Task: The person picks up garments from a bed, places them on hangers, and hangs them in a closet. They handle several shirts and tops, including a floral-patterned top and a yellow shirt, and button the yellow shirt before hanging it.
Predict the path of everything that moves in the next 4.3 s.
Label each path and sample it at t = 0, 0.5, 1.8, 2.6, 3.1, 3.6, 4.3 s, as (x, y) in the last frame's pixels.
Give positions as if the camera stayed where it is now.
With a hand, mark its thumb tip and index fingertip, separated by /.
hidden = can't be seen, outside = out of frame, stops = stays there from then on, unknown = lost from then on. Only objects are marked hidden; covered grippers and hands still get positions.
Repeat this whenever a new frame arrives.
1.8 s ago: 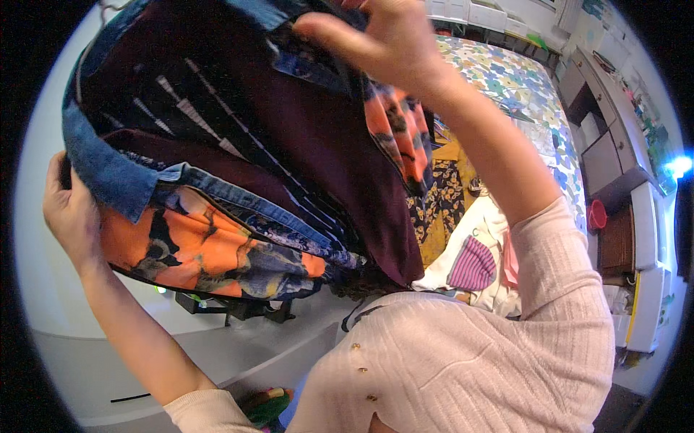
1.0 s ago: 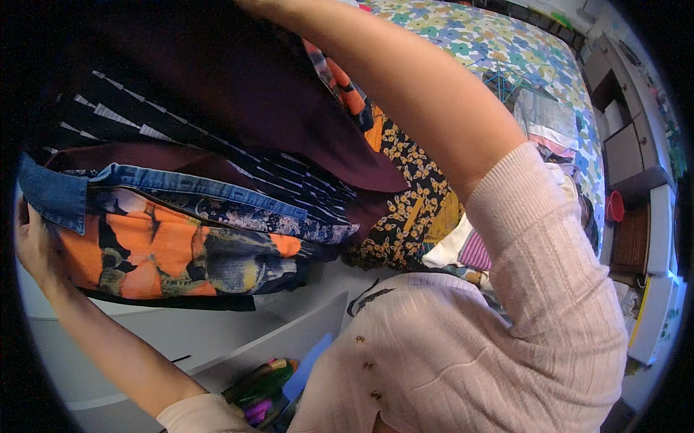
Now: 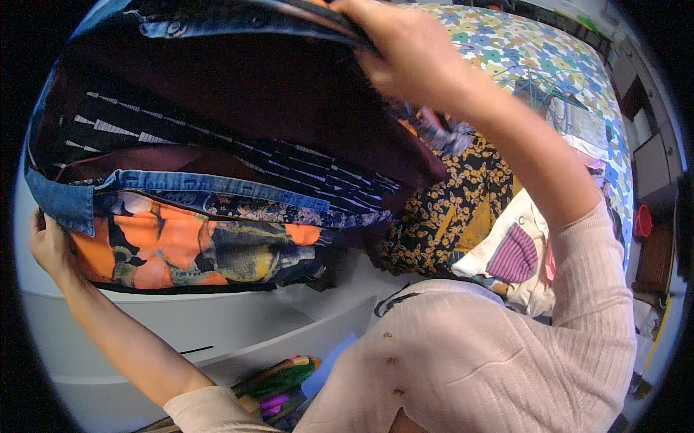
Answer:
black and orange floral jacket layered over shirts on a hanger: (217, 152) (192, 145) (196, 73) (216, 54) (214, 45) (257, 24) (260, 14)
left hand: (48, 204)/(48, 203) (46, 189)/(48, 185) (80, 129)/(79, 124) (113, 118)/(113, 109) (236, 75)/(181, 58) (378, 135)/(352, 100) (242, 201)/(275, 187)
right hand: (357, 34)/(333, 6) (386, 106)/(374, 98) outside outside unknown

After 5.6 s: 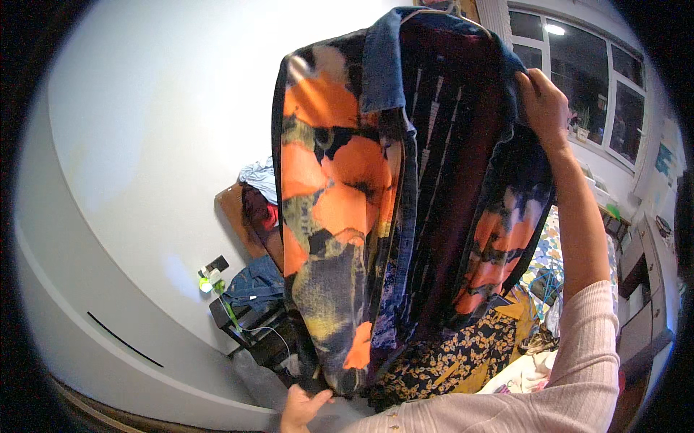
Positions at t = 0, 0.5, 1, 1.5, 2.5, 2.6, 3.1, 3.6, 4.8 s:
black and orange floral jacket layered over shirts on a hanger: (418, 200) (399, 226) (423, 270) (377, 272) (302, 272) (299, 270) (317, 267) (352, 271) (369, 288)
left hand: (330, 392)/(327, 380) (364, 288)/(372, 271) (388, 163)/(408, 170) (276, 115)/(276, 131) (226, 100)/(238, 113) (221, 100)/(234, 111) (222, 126)/(231, 137) (220, 128)/(228, 139) (267, 117)/(294, 147)
right hand: (517, 74)/(523, 74) (471, 135)/(480, 132) (446, 210)/(456, 204) (394, 370)/(392, 341) (369, 356)/(366, 359) (374, 334)/(370, 334) (389, 323)/(380, 326) (450, 312)/(441, 310) (479, 304)/(476, 299)

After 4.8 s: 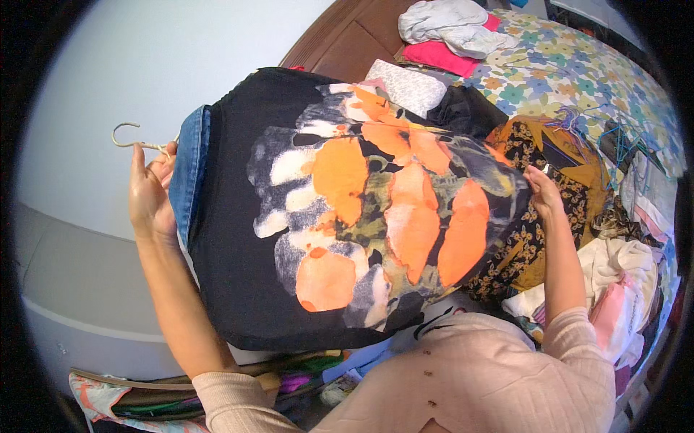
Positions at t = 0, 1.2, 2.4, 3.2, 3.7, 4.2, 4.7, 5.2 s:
black and orange floral jacket layered over shirts on a hanger: (347, 206) (275, 189) (286, 203) (277, 218) (272, 214) (272, 222) (255, 212) (245, 222)
left hand: (139, 143)/(169, 145) (74, 133)/(93, 109) (74, 181)/(85, 166) (78, 172)/(82, 158) (80, 159)/(86, 143) (92, 154)/(91, 143) (78, 181)/(79, 157) (111, 177)/(115, 160)
right hand: (533, 173)/(529, 165) (409, 155)/(419, 100) (391, 46)/(380, 50) (375, 175)/(374, 139) (399, 189)/(400, 181) (429, 196)/(430, 185) (372, 203)/(369, 168) (351, 158)/(335, 135)

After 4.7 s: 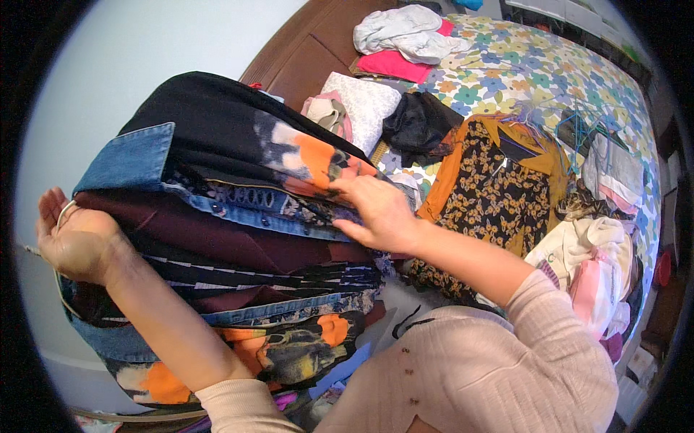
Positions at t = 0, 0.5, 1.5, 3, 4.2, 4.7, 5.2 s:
black and orange floral jacket layered over shirts on a hanger: (228, 244) (218, 254) (236, 250) (322, 261) outside outside outside
left hand: (44, 222)/(43, 195) (76, 216)/(78, 196) (91, 246)/(86, 220) (107, 330)/(107, 310) outside/(125, 431) outside/(167, 416) outside/(205, 425)
right hand: (343, 220)/(337, 185) (318, 176)/(300, 153) (312, 227)/(315, 202) (423, 249)/(424, 246) (157, 371)/(162, 337) (231, 394)/(229, 382) (249, 400)/(242, 385)

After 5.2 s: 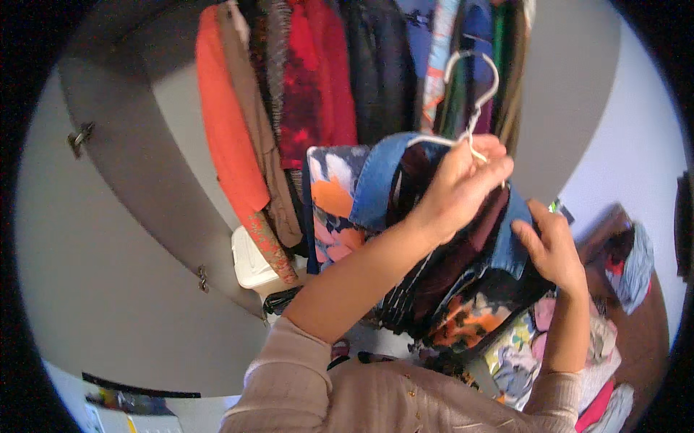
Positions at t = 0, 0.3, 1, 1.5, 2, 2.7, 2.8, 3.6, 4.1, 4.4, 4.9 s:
black and orange floral jacket layered over shirts on a hanger: (434, 265) (426, 257) (216, 149) (226, 133) (236, 134) (186, 108) (180, 103) (211, 83) (211, 96) (203, 94) (210, 92)
coral orange coat: (231, 141) (231, 141) (231, 141) (231, 141) (231, 141) (148, 57) (138, 58) (126, 72) (132, 72) (129, 71) (121, 80)
left hand: (503, 162)/(503, 148) (489, 159)/(488, 134) (172, 126)/(183, 109) (202, 137)/(196, 126) (204, 116)/(203, 114) (172, 92)/(173, 92) (165, 90)/(166, 90) (166, 90)/(168, 89) (169, 91)/(170, 90) (167, 93)/(169, 93) (143, 72)/(146, 68)
right hand: (516, 227)/(527, 224) (514, 249)/(489, 220) (256, 141)/(247, 134) (259, 94)/(264, 81) (277, 86)/(284, 72) (194, 94)/(208, 81) (190, 82)/(200, 74) (201, 4)/(198, 4) (197, 15)/(196, 15) (205, 7)/(202, 13) (212, 19)/(211, 17)

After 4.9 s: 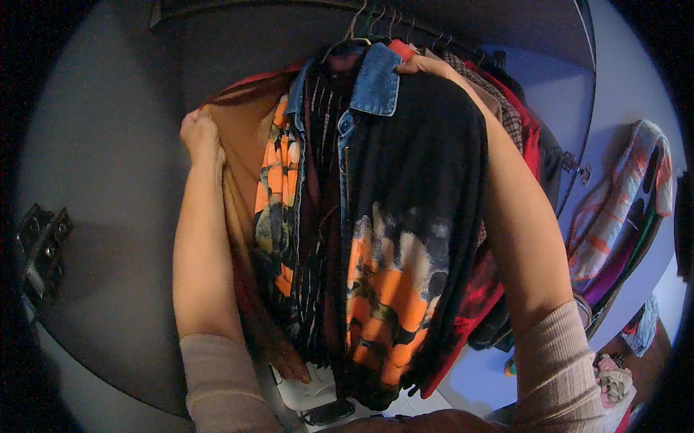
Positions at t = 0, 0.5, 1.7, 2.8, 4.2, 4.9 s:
black and orange floral jacket layered over shirts on a hanger: (363, 216) (388, 210) (332, 228) (367, 248) (318, 228) (318, 228)
coral orange coat: (239, 162) (278, 237) (399, 234) (432, 242) (371, 227) (381, 292)
left hand: (200, 109)/(206, 104) (292, 173)/(293, 171) (303, 130)/(296, 86) (383, 154)/(387, 91) (348, 317)/(356, 299) (305, 340)/(325, 317)
right hand: (395, 80)/(386, 74) (386, 66)/(372, 61) (359, 128)/(357, 120) (467, 81)/(466, 75) (329, 124)/(323, 113) (366, 248)/(330, 245)

